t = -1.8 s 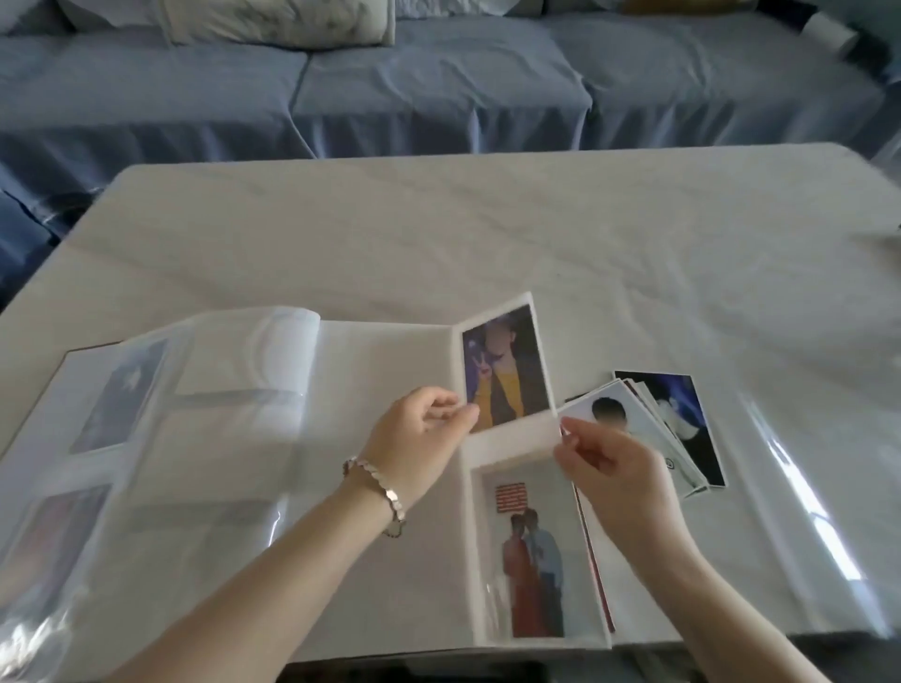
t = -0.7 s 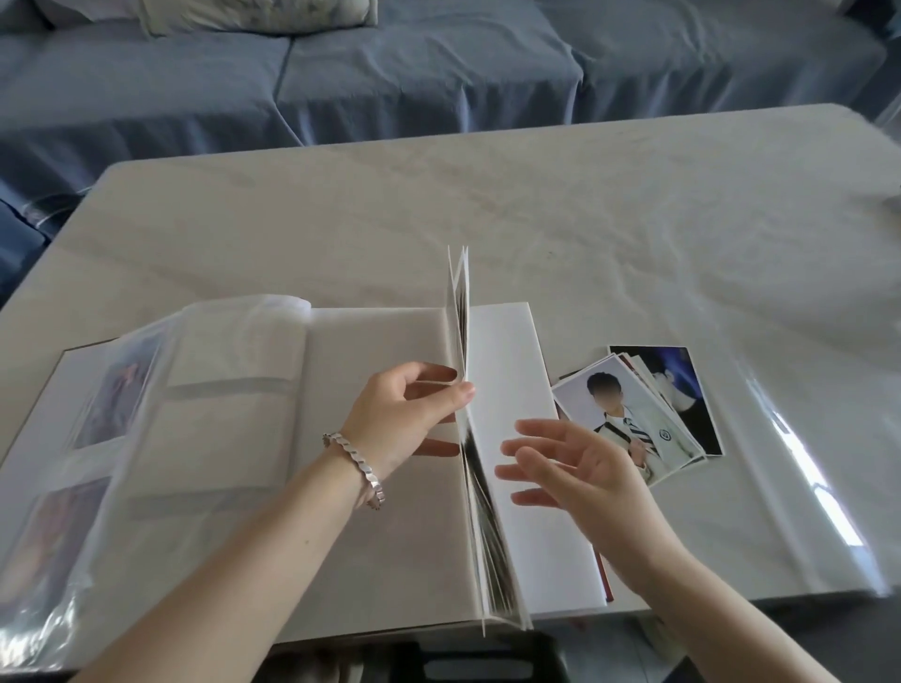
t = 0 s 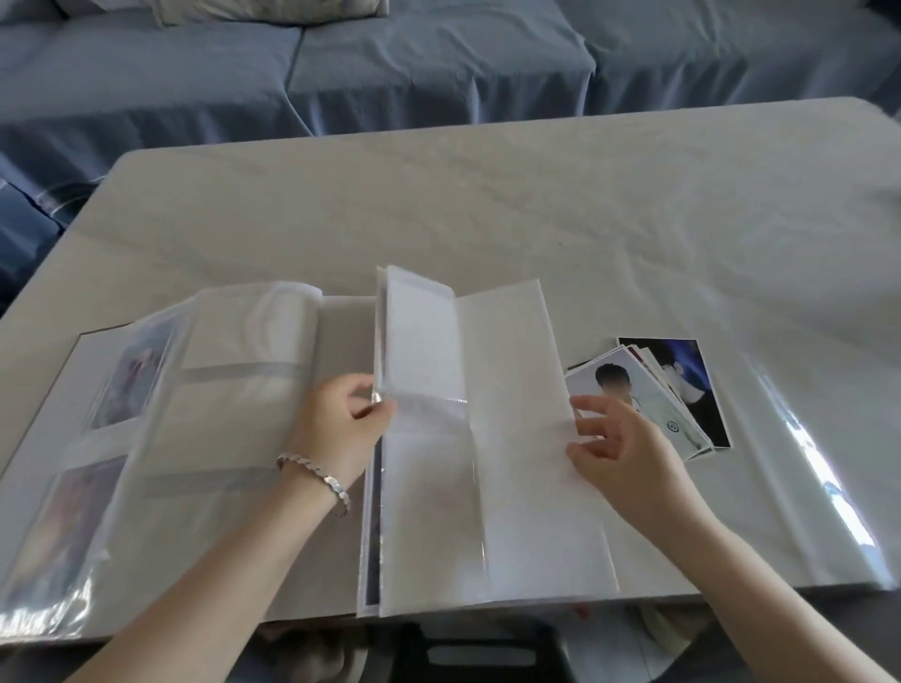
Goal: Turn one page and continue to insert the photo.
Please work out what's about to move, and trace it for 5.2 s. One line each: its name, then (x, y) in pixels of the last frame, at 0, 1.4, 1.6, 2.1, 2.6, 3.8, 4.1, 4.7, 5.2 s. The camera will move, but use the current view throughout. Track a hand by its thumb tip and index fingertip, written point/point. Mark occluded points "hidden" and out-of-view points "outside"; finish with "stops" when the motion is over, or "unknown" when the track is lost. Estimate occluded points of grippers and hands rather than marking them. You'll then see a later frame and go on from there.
narrow album sleeve page: (425, 444) (393, 444) stops
photo of boy in white blazer: (636, 406) (649, 405) (654, 413) (623, 374) (509, 304) (491, 342) (460, 356) (444, 352) (405, 354)
left hand: (389, 400)/(386, 391) (458, 417)/(439, 359) (455, 418)/(438, 360) (432, 424)/(417, 358) (435, 419)/(412, 358) (433, 419)/(417, 364) (433, 414)/(411, 359) (390, 422)/(362, 358) (391, 421)/(363, 356)
right hand: (566, 442)/(560, 398) (667, 382)/(681, 377) (671, 383)/(675, 394) (638, 338)/(629, 346) (542, 299)/(536, 312) (524, 334)/(533, 344) (482, 341)/(495, 350) (471, 339)/(484, 343) (448, 357)/(440, 353)

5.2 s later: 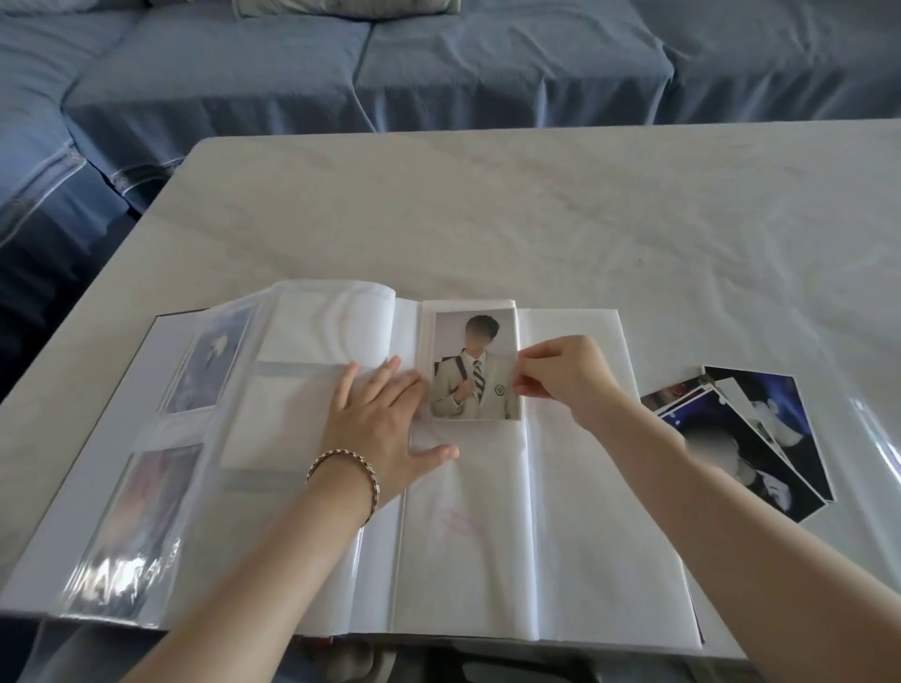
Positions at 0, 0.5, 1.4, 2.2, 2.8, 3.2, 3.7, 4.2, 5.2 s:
dark photo of boy in black shirt: (739, 453) (739, 453) (739, 453) (759, 449) (743, 436) (612, 432) (611, 433) (545, 557) (592, 457)
left hand: (462, 435)/(434, 363) (462, 436)/(433, 364) (432, 454)/(434, 412) (449, 444)/(437, 423) (443, 444)/(444, 411) (444, 437)/(450, 401) (433, 446)/(440, 412) (439, 437)/(446, 403) (484, 463)/(446, 393)
right hand: (521, 371)/(514, 367) (487, 363)/(504, 386) (672, 447)/(676, 412) (748, 414)/(762, 396) (738, 380)/(728, 375) (655, 409)/(654, 404) (644, 420)/(656, 413) (567, 502)/(575, 506) (625, 447)/(640, 460)

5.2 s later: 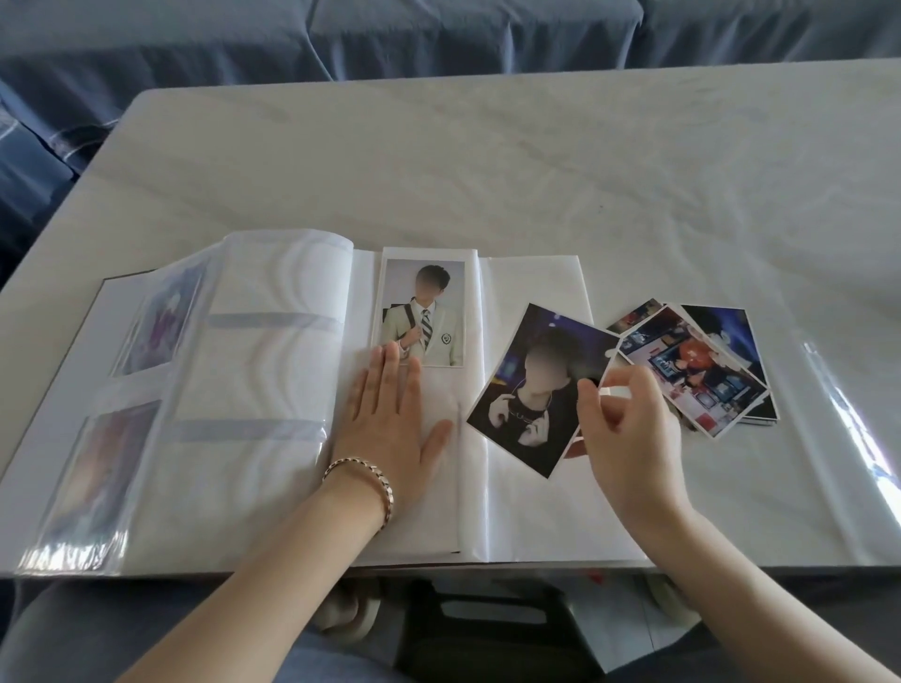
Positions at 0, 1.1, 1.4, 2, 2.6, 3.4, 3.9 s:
dark photo of boy in black shirt: (543, 389) (483, 477) (463, 471) (456, 470) (416, 476) stops
left hand: (446, 406)/(407, 341) (377, 371)/(407, 343) (376, 376)/(406, 351) (377, 375)/(407, 353) (373, 369)/(410, 350) (381, 373)/(411, 353) (434, 376)/(434, 340)
right hand: (579, 381)/(591, 391) (507, 439)/(517, 451) (493, 433)/(503, 460) (492, 444)/(490, 461) (462, 448)/(461, 474) (460, 439)/(469, 458) (640, 373)/(677, 333)

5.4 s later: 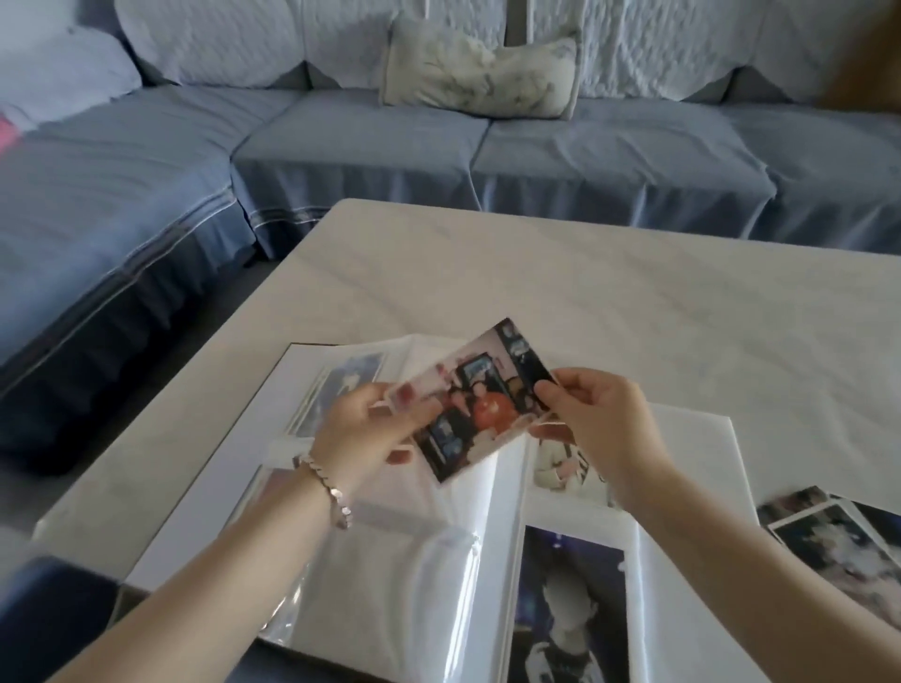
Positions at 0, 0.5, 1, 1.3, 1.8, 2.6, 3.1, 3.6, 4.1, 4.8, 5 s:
photo of couple, one in red: (474, 399) (356, 364) (315, 358) (346, 374) (408, 382) (436, 382) (443, 377) (444, 379) (444, 376) (450, 372) (454, 367)
left hand: (440, 401)/(420, 398) (337, 382)/(306, 344) (295, 383)/(254, 336) (321, 389)/(295, 344) (362, 382)/(362, 363) (413, 382)/(386, 360) (404, 362)/(396, 353) (399, 372)/(387, 373) (393, 367)/(385, 374) (405, 349)/(397, 355) (417, 337)/(406, 346)
right hand: (535, 381)/(523, 387) (418, 500)/(415, 432) (416, 504)/(409, 439) (417, 501)/(408, 439) (411, 501)/(407, 441) (419, 498)/(413, 439) (446, 506)/(436, 445) (450, 505)/(438, 446) (450, 505)/(440, 447) (461, 491)/(447, 446) (481, 441)/(471, 405)

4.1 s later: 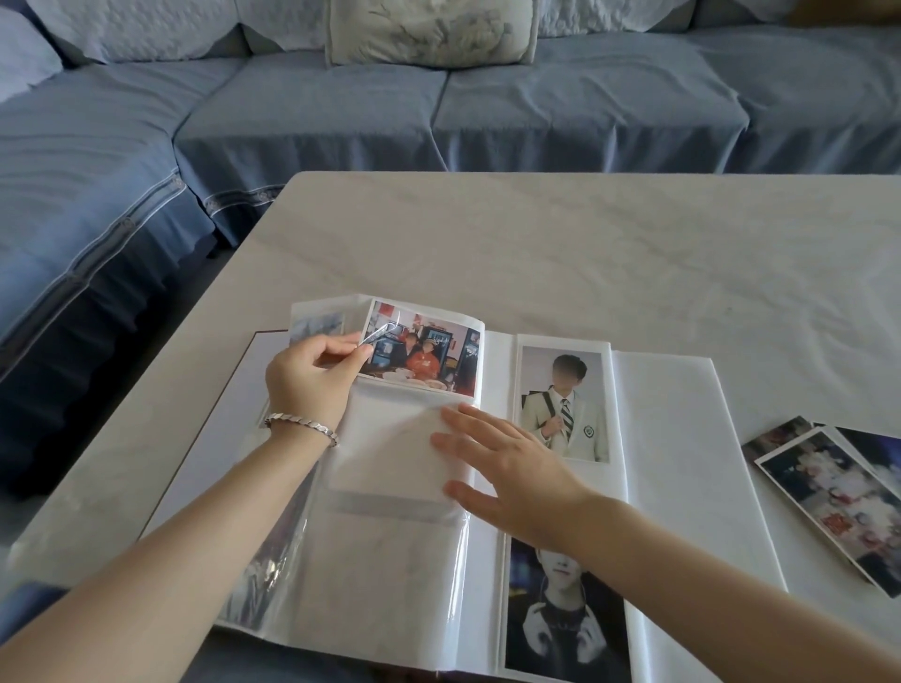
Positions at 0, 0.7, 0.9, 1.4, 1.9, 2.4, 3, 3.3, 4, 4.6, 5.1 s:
family group photo: (839, 501) (839, 501) (839, 501) (839, 501) (839, 501) (822, 498) (739, 455) (590, 446) (398, 402) (262, 421) (261, 434)
left hand: (364, 346)/(357, 353) (372, 325)/(365, 332) (383, 311)/(373, 322) (432, 384)/(447, 339) (537, 407)/(540, 370) (576, 465)/(585, 419) (665, 444)/(645, 469) (574, 423)/(570, 439) (382, 420)/(365, 400) (245, 436)/(174, 386) (244, 448)/(184, 397)
right hand: (437, 480)/(422, 423) (446, 465)/(429, 420) (462, 412)/(450, 376) (464, 417)/(457, 364) (692, 473)/(672, 436) (803, 533)/(811, 483) (762, 484)/(742, 454) (603, 468)/(575, 410) (466, 384)/(447, 394) (432, 412)/(415, 375) (432, 412)/(413, 377)

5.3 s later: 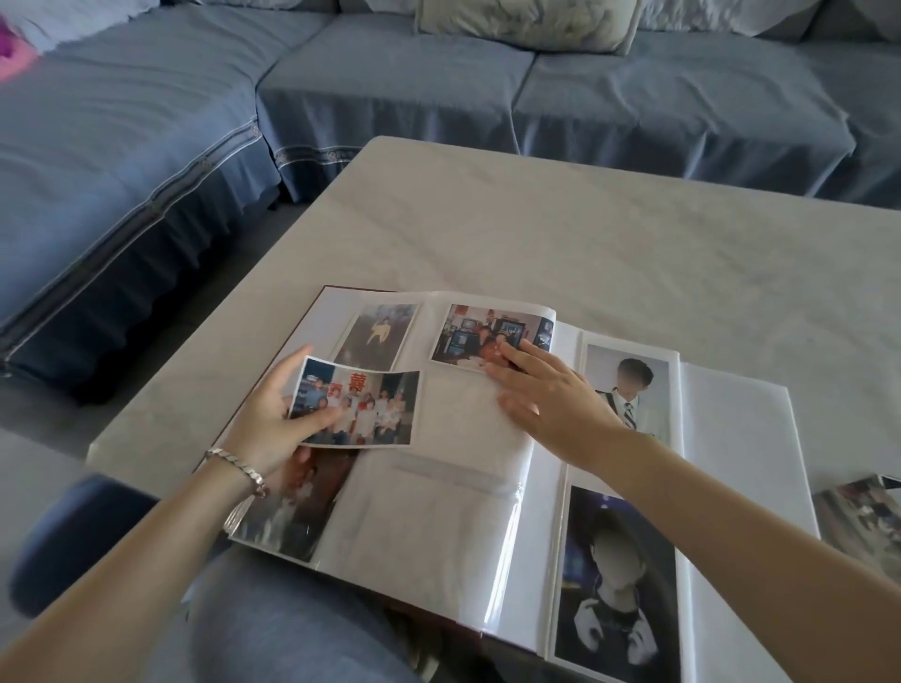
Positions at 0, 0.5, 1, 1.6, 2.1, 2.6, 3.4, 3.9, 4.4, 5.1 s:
family group photo: (353, 404) (405, 406) (442, 417) (452, 415) (463, 412) (461, 414) (464, 414) (464, 423) stops
left hand: (337, 409)/(310, 344) (354, 375)/(353, 357) (397, 388)/(397, 385) (426, 388)/(407, 368) (421, 384)/(410, 386) (411, 392)/(398, 397) (410, 386)/(400, 391) (399, 405)/(394, 380) (501, 423)/(481, 373) (635, 497)/(649, 455)
right hand: (497, 389)/(480, 353) (517, 366)/(491, 359) (516, 365)/(492, 358) (516, 368)/(493, 357) (529, 368)/(507, 350) (529, 368)/(507, 352) (530, 368)/(507, 352) (529, 369)/(507, 351) (597, 430)/(573, 406) (862, 566)/(866, 538)

